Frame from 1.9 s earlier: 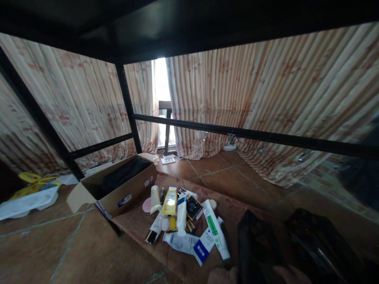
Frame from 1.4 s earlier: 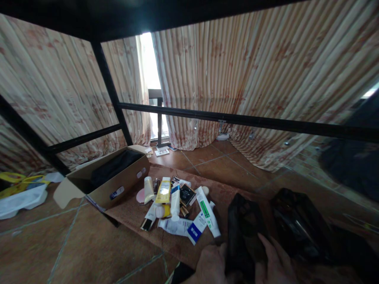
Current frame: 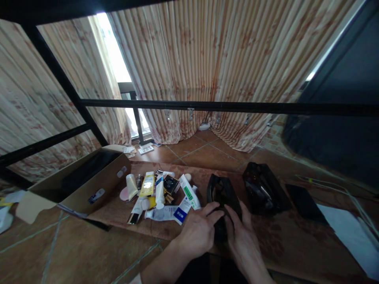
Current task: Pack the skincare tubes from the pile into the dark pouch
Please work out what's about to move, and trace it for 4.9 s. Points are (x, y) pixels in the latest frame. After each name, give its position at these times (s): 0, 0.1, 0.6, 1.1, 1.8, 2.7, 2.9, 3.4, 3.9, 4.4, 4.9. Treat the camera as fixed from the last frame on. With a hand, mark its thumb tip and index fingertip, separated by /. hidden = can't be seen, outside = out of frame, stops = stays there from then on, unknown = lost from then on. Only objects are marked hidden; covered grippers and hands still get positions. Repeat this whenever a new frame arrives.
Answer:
white tube with blue band: (159, 192) (159, 192) (159, 192) (159, 192) (162, 183) (163, 199) (164, 198) (164, 200) (169, 203) (170, 207) (177, 215)
left hand: (209, 227)/(226, 214) (210, 228)/(226, 214) (168, 211)/(172, 199) (165, 205)/(157, 193) (151, 199)/(152, 194) (169, 211)/(174, 201) (163, 203)/(174, 205) (166, 203)/(172, 214) (174, 209)/(174, 207) (175, 211)/(174, 211) (179, 216)/(180, 216)

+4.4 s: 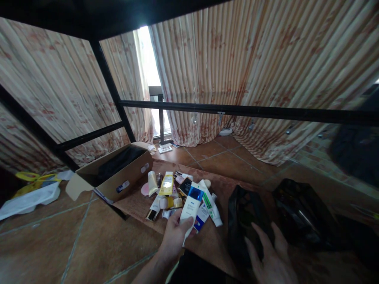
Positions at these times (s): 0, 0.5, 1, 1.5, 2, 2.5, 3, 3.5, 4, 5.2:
white tube with blue band: (191, 211) (196, 221) (201, 220) (204, 218) (201, 214) (204, 212) stops
left hand: (196, 217)/(194, 216) (198, 222)/(198, 223) (204, 225)/(201, 221) (211, 234)/(207, 219) (205, 223)/(198, 212) (198, 224)/(196, 222) (159, 210)/(157, 206) (158, 213)/(153, 202) (160, 220)/(156, 211) (154, 216)/(155, 215)

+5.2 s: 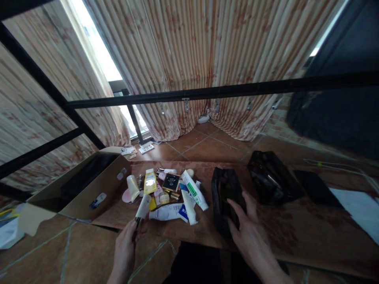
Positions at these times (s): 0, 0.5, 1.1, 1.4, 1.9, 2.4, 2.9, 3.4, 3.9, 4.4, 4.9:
white tube with blue band: (189, 205) (189, 205) (189, 205) (189, 205) (189, 205) (189, 205) (189, 205) (186, 203) (186, 211) (187, 213) (194, 209)
white tube with dark metallic cap: (142, 211) (156, 210) (184, 212) (208, 205) (214, 200) (219, 196) hidden hidden hidden hidden hidden
left hand: (137, 223)/(141, 221) (149, 226)/(147, 216) (176, 223)/(174, 209) (197, 207)/(197, 192) (235, 203)/(239, 196) (211, 201)/(217, 191) (192, 217)/(191, 204) (193, 218)/(186, 198) (194, 220)/(186, 206) (193, 230)/(186, 209) (201, 234)/(195, 207)
right hand: (233, 217)/(228, 201) (231, 216)/(228, 203) (233, 216)/(233, 198) (233, 217)/(241, 197) (235, 222)/(239, 203) (236, 223)/(237, 204) (235, 223)/(236, 203) stops

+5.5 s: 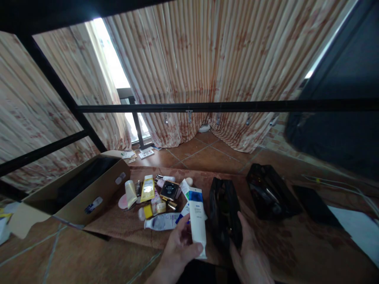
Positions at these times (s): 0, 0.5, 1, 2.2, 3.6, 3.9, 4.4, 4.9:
white tube with blue band: (198, 221) (215, 206) (221, 214) (178, 209) (188, 216) stops
pale lilac squeezed tube: (162, 222) (162, 222) (162, 222) (162, 222) (162, 222) (162, 224) (161, 226) (153, 222)
left hand: (202, 245)/(195, 216) (221, 222)/(217, 201) (225, 226)/(217, 205) (179, 223)/(175, 213) (150, 230)/(146, 220) (151, 233)/(150, 219) (148, 236)/(152, 228) (140, 229)/(142, 220)

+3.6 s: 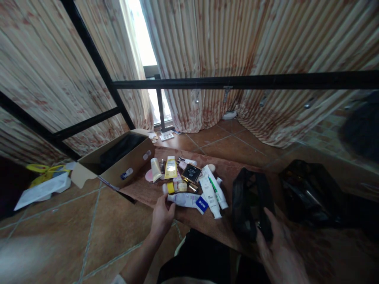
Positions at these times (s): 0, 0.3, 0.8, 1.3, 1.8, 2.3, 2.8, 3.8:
pale lilac squeezed tube: (184, 200) (185, 201) (185, 202) (180, 197) (182, 177) (205, 184) (205, 179) (204, 182)
left hand: (172, 203)/(168, 194) (173, 206)/(171, 194) (170, 207)/(173, 201) (165, 200)/(166, 193) (173, 195)/(177, 202) (200, 198)/(205, 209) (201, 189)/(207, 192) (204, 213)/(199, 197)

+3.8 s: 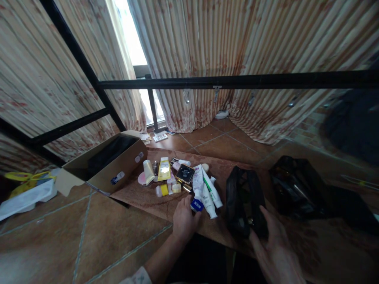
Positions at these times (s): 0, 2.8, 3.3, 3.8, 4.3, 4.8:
small jar with yellow lid: (163, 190) (173, 202) (181, 203) (185, 199) (185, 195) (185, 195)
left hand: (198, 214)/(193, 198) (179, 209)/(176, 194) (185, 210)/(183, 197) (188, 205)/(184, 190) (198, 207)/(196, 192) (226, 221)/(226, 200)

